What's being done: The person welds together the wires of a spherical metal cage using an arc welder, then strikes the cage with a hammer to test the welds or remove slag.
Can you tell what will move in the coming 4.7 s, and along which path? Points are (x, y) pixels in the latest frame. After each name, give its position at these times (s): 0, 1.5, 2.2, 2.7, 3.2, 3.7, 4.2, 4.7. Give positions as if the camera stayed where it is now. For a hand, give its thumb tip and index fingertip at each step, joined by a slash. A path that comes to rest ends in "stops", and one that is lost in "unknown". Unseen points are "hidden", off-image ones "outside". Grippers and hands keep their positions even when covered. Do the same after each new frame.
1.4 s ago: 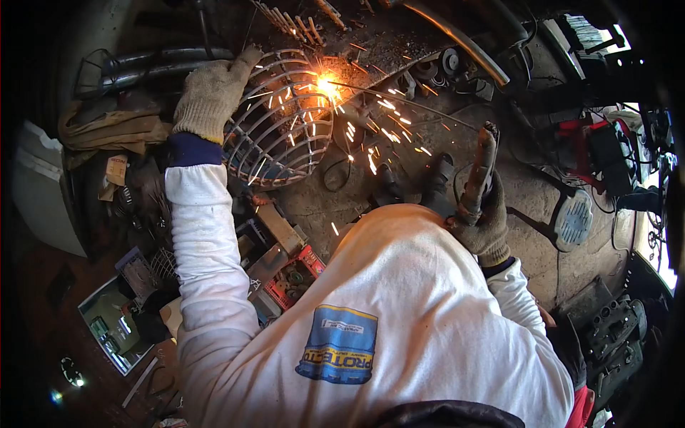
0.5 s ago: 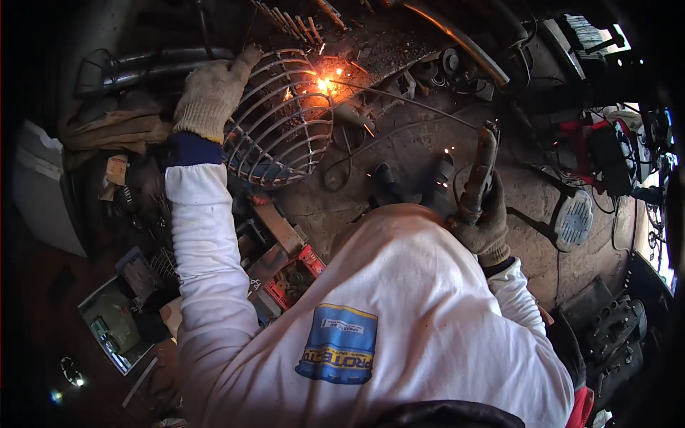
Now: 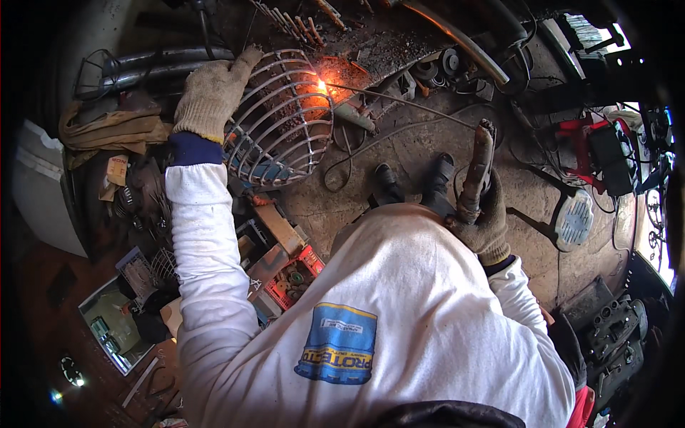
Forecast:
left hand: (257, 53)/(233, 58) (264, 53)/(233, 72) (264, 50)/(233, 71) (266, 51)/(233, 73) (259, 49)/(230, 76) (256, 56)/(232, 67) (259, 50)/(230, 75) (230, 77)/(238, 64)

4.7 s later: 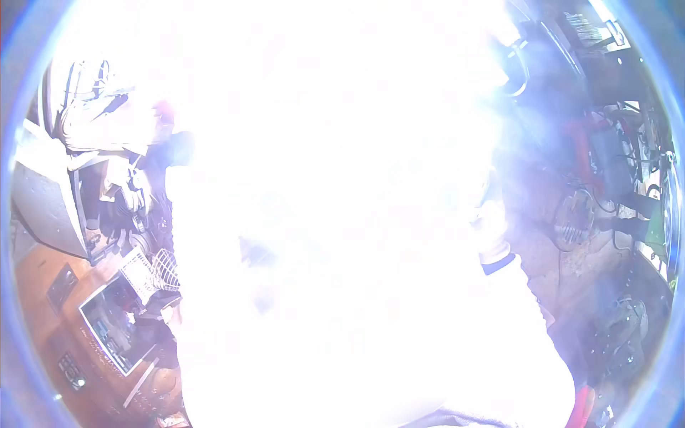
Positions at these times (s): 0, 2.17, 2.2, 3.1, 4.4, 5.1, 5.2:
welding electrode holder with rod: hidden (479, 168) (479, 168) (486, 166) (475, 155) stops
left hand: (233, 77)/(240, 64) (261, 61)/(236, 66) (258, 65)/(236, 64) (254, 72)/(245, 57) (257, 57)/(243, 73) stops
right hand: (453, 209)/(473, 171) (448, 219)/(484, 159) (448, 219)/(484, 160) (456, 213)/(482, 160) (446, 204)/(481, 147) stops

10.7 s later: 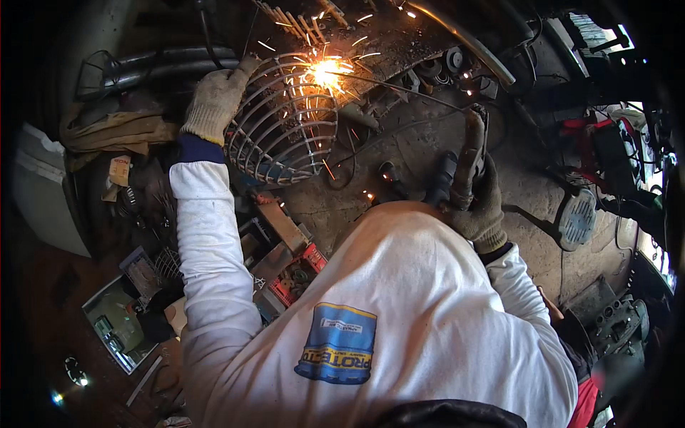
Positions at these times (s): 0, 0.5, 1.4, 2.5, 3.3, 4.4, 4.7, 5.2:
left hand: (256, 66)/(240, 78) (255, 71)/(240, 83) (256, 57)/(238, 83) (255, 58)/(242, 80) (254, 64)/(245, 81) (249, 95)/(235, 93) (262, 63)/(245, 78) (258, 57)/(244, 77)
right hand: (440, 205)/(475, 148) (441, 204)/(472, 153) (442, 202)/(480, 148) (443, 206)/(480, 151) (449, 180)/(470, 144) (445, 194)/(470, 144) (452, 194)/(476, 151) (444, 201)/(478, 148)

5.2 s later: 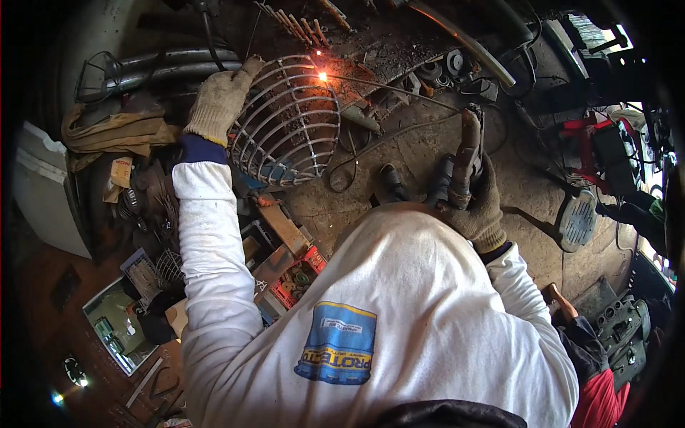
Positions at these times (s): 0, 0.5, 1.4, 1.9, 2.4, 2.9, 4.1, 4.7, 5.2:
welding electrode holder with rod: (467, 154) (477, 154) (467, 156) (473, 156) (470, 155) (477, 153) (480, 155) (473, 154) (482, 155)
left hand: (257, 62)/(243, 80) (253, 59)/(249, 77) (265, 76)/(248, 88) (258, 61)/(244, 80) (261, 58)/(244, 79) (265, 63)/(248, 88) (260, 59)/(253, 79) (263, 57)/(246, 81) (255, 72)/(247, 73)

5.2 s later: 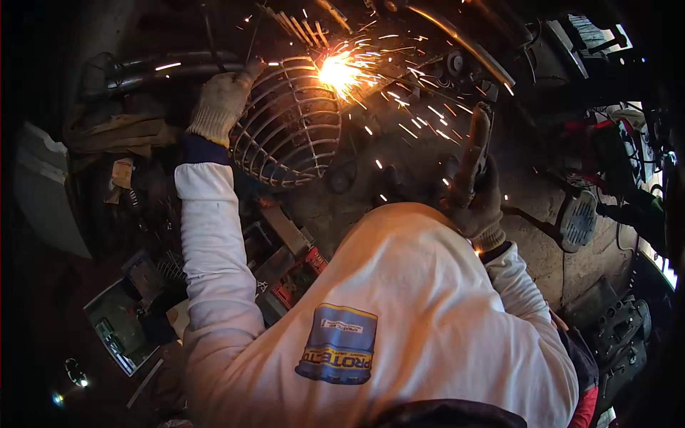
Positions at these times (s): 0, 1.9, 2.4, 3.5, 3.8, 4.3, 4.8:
left hand: (250, 76)/(242, 77) (257, 61)/(243, 84) (262, 61)/(245, 82) (258, 61)/(244, 81) (262, 74)/(242, 84) (261, 75)/(252, 74) (257, 63)/(243, 81)

